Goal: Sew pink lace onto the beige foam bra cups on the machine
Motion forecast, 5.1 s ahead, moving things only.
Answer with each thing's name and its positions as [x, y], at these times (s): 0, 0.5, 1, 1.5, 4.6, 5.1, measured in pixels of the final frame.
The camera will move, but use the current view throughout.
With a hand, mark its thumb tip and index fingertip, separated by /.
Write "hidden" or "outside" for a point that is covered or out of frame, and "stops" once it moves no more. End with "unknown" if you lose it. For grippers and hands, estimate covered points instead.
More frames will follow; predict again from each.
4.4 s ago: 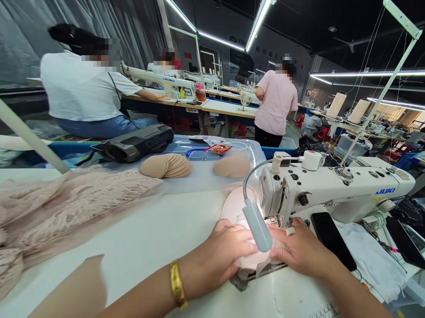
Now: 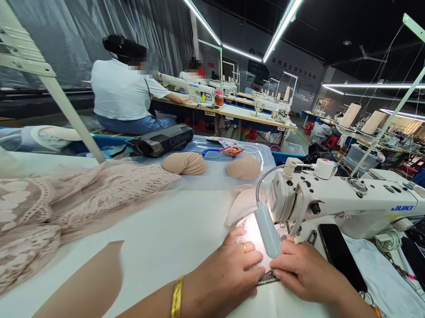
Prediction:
pink lace-covered bra cup: [250, 228] [247, 212] [245, 199] [246, 247] hidden outside
left hand: [258, 287]/[255, 282] [258, 260]/[254, 261] [229, 211]/[242, 212] [254, 256]/[257, 266] unknown
right hand: [277, 270]/[277, 279] [279, 254]/[279, 263] [280, 252]/[276, 254] [280, 251]/[277, 256] [300, 260]/[295, 267] [251, 294]/[248, 303]

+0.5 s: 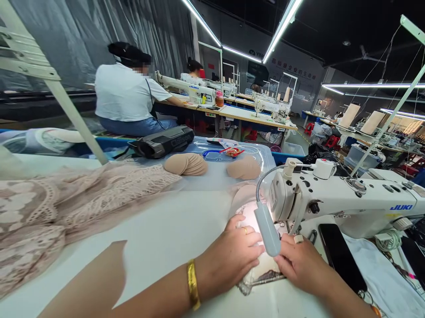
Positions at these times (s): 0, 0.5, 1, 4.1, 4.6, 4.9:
pink lace-covered bra cup: [247, 212] [245, 199] [246, 246] hidden outside outside
left hand: [259, 259]/[255, 260] [229, 211]/[242, 212] [255, 256]/[257, 266] unknown
right hand: [279, 254]/[279, 262] [280, 251]/[276, 253] [280, 251]/[277, 256] [300, 260]/[295, 267] [252, 293]/[248, 302] [303, 268]/[302, 267]

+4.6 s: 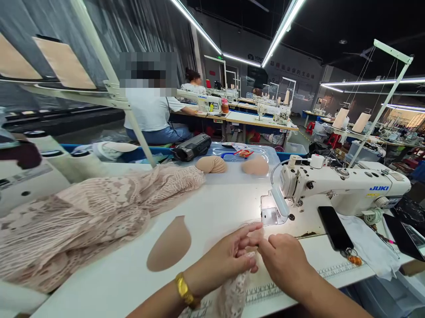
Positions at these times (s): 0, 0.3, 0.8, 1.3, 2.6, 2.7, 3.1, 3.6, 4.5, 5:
pink lace-covered bra cup: [232, 292] [210, 277] [168, 251] [168, 251] hidden hidden hidden hidden hidden hidden
beige foam bra cup: [170, 245] hidden hidden hidden hidden [211, 244] [243, 260] [247, 217] [244, 237] [246, 240]
sheer pink lace piece: hidden [245, 236] [270, 237] [258, 271] [250, 270] [250, 267] [255, 276] [246, 213] [232, 234] [232, 236]
right hand: [268, 249]/[266, 254] [304, 235]/[304, 236] [271, 250]/[275, 223] [268, 240]/[269, 240] [275, 224]/[271, 236] [277, 222]/[270, 232] [260, 246]/[261, 245] [275, 232]/[258, 232] [281, 231]/[274, 239] [280, 240]/[270, 246]

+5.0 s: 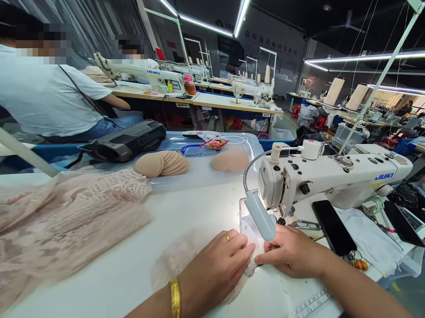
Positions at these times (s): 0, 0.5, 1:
beige foam bra cup: [222, 263] [220, 262] [229, 239]
sheer pink lace piece: [203, 261] [201, 260] [216, 237]
left hand: [243, 258]/[252, 260] [242, 257]/[253, 258] [253, 236]/[254, 247]
right hand: [270, 256]/[257, 266] [271, 253]/[261, 260] [277, 238]/[274, 245]

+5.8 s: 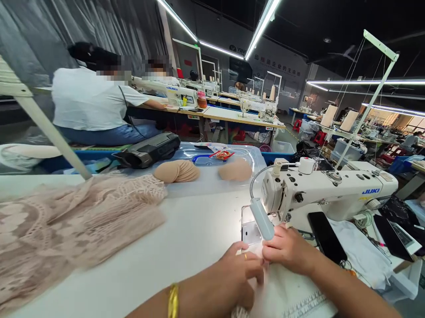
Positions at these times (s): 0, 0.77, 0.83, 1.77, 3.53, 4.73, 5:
beige foam bra cup: [256, 278] [258, 263] [258, 263] [260, 255] [259, 242] stops
sheer pink lace piece: [251, 296] [258, 282] [258, 282] [261, 270] [262, 249] [258, 238] [257, 237]
left hand: [233, 307]/outside [249, 283]/[243, 292] [249, 283]/[244, 293] [241, 262]/[242, 270] [247, 259]/[254, 257] [246, 251]/[257, 258] [250, 247]/[260, 254]
right hand: [266, 251]/[267, 261] [280, 240]/[271, 249] [280, 240]/[271, 249] [278, 245]/[269, 254] [284, 241]/[270, 232] unknown

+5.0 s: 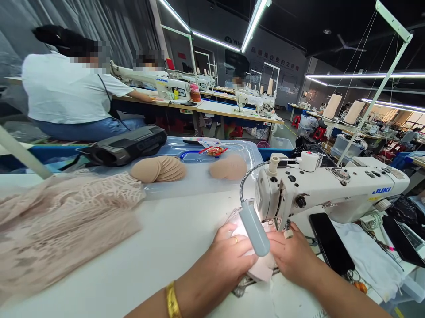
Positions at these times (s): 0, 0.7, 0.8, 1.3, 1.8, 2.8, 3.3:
beige foam bra cup: [254, 247] [251, 246] [251, 246] [250, 245] [245, 241] [245, 217] [246, 220]
sheer pink lace piece: [252, 244] [249, 243] [248, 243] [246, 241] [238, 236] [241, 212] [237, 219]
left hand: [244, 256]/[256, 264] [247, 255]/[257, 265] [247, 255]/[255, 266] [250, 255]/[264, 262] [251, 267]/[252, 280] [248, 240]/[250, 252] [221, 278]/[227, 263]
right hand: [276, 247]/[263, 249] [282, 245]/[265, 240] [283, 243]/[267, 238] [285, 239]/[271, 239] [283, 251]/[273, 255] [276, 250]/[271, 254] [277, 248]/[273, 258]

